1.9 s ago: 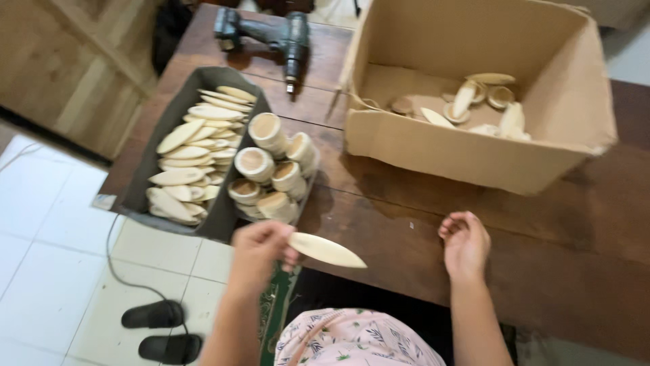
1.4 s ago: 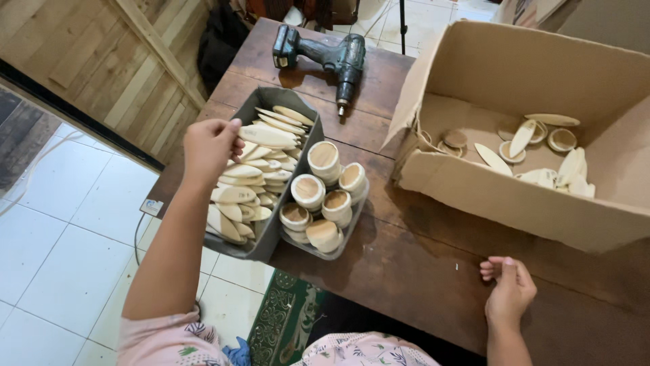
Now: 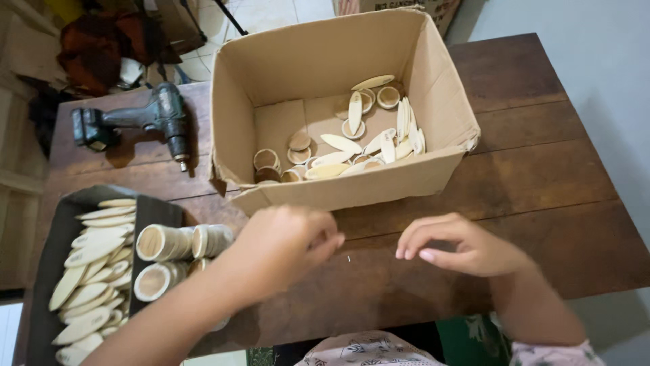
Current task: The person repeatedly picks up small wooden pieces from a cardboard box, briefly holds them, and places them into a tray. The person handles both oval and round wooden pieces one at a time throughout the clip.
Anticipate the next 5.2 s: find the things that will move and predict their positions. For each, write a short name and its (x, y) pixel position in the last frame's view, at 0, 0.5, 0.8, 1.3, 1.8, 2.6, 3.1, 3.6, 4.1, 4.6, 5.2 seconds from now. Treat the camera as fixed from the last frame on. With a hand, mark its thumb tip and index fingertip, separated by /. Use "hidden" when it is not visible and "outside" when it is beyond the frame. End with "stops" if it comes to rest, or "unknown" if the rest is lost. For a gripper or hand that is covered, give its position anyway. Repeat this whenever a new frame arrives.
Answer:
oval wooden piece: hidden hidden hidden (381, 133) (360, 128) (364, 185) (352, 242) (348, 246) (358, 246) (356, 248) (349, 248)
left hand: (339, 239)/(325, 246) (363, 138)/(356, 146) (360, 145)/(352, 143) (369, 143)/(370, 140) (349, 132)/(353, 126) (345, 190)/(347, 176) (321, 245)/(329, 236) (317, 246)/(326, 237) (331, 258)/(336, 245) (357, 274)/(351, 256) (327, 250)/(331, 237)
right hand: (419, 254)/(409, 262) (396, 124)/(392, 129) (389, 130)/(388, 130) (396, 127)/(395, 121) (375, 121)/(372, 125) (394, 179)/(393, 163) (381, 242)/(378, 231) (378, 250)/(375, 237) (385, 241)/(381, 228) (361, 257)/(362, 233) (373, 246)/(370, 238)

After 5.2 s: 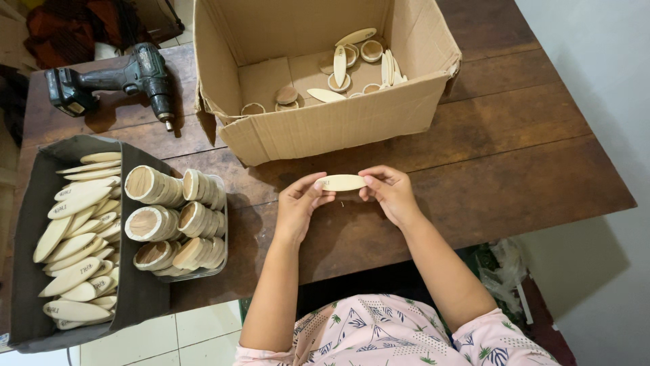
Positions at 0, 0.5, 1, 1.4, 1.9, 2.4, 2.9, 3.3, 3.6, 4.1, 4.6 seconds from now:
oval wooden piece: (341, 183) (345, 183) (343, 181) (344, 184) (345, 182) (348, 189) (303, 276) (120, 278) (97, 261) (71, 265) (71, 265)
left hand: (320, 183)/(323, 173) (323, 190)/(325, 183) (319, 192)/(316, 176) (326, 197)/(325, 186) (322, 188)/(322, 180) (316, 189)/(319, 193) (242, 277)/(244, 285) (8, 315)/(32, 319) outside/(9, 295) (16, 271)/(19, 272) (301, 141)/(292, 146)
right hand: (365, 180)/(361, 173) (371, 176)/(367, 171) (369, 180)/(367, 168) (368, 179)/(368, 170) (373, 177)/(372, 170) (387, 167)/(374, 174) (377, 175)/(368, 180) (379, 174)/(371, 178) (378, 172)/(371, 179) (371, 178)/(364, 182) (401, 168)/(388, 170)

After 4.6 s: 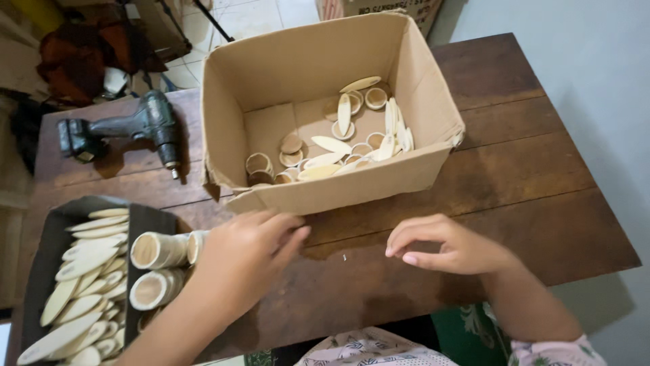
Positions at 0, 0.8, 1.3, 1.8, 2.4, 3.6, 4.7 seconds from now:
oval wooden piece: hidden hidden hidden (363, 124) (363, 118) (346, 241) (344, 255)
left hand: (303, 232)/(293, 235) (346, 141)/(343, 142) (367, 146)/(360, 146) (356, 140)/(361, 135) (352, 108)/(352, 106) (314, 244)/(323, 234) (349, 268)/(341, 241)
right hand: (402, 260)/(390, 258) (374, 131)/(371, 129) (389, 141)/(389, 143) (374, 114)/(373, 113) (382, 127)/(380, 107) (373, 244)/(372, 233) (350, 264)/(346, 242)

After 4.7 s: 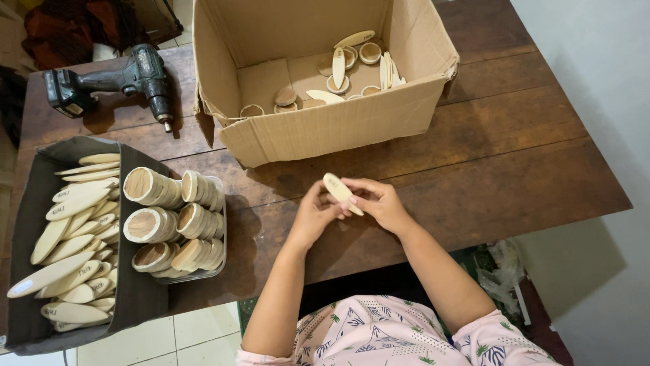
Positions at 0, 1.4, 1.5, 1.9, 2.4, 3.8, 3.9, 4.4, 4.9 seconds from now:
oval wooden piece: (342, 193) (340, 183) (342, 183) (340, 182) (343, 185) (142, 264) (71, 284) (65, 298) hidden
left hand: (347, 207)/(339, 183) (314, 188)/(319, 178) (319, 190)/(322, 182) (318, 191)/(317, 176) (317, 190)/(321, 181) (93, 290)/(87, 282) (22, 314)/(15, 309) (20, 317)/(13, 309) (42, 291)/(39, 281)
right hand: (348, 198)/(344, 178) (372, 178)/(368, 173) (372, 178)/(369, 172) (370, 181)/(369, 175) (372, 179)/(370, 174) (384, 174)/(371, 176) (383, 175)/(371, 177) (379, 177)/(372, 178) (376, 181)/(368, 182)

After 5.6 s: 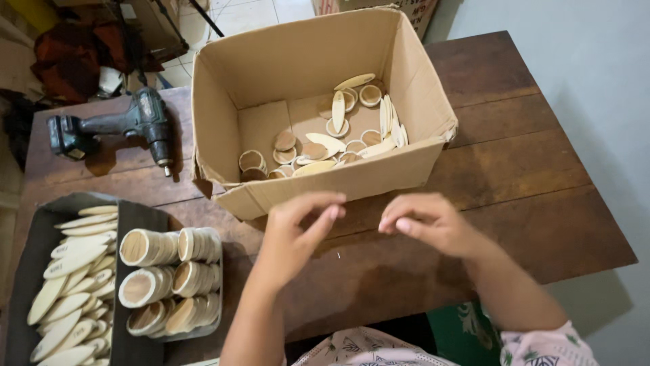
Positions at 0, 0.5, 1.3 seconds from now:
left hand: (340, 210)/(348, 199) (330, 121)/(329, 118) (338, 125)/(329, 122)
right hand: (394, 223)/(382, 228) (353, 119)/(352, 122) (353, 128)/(353, 128)

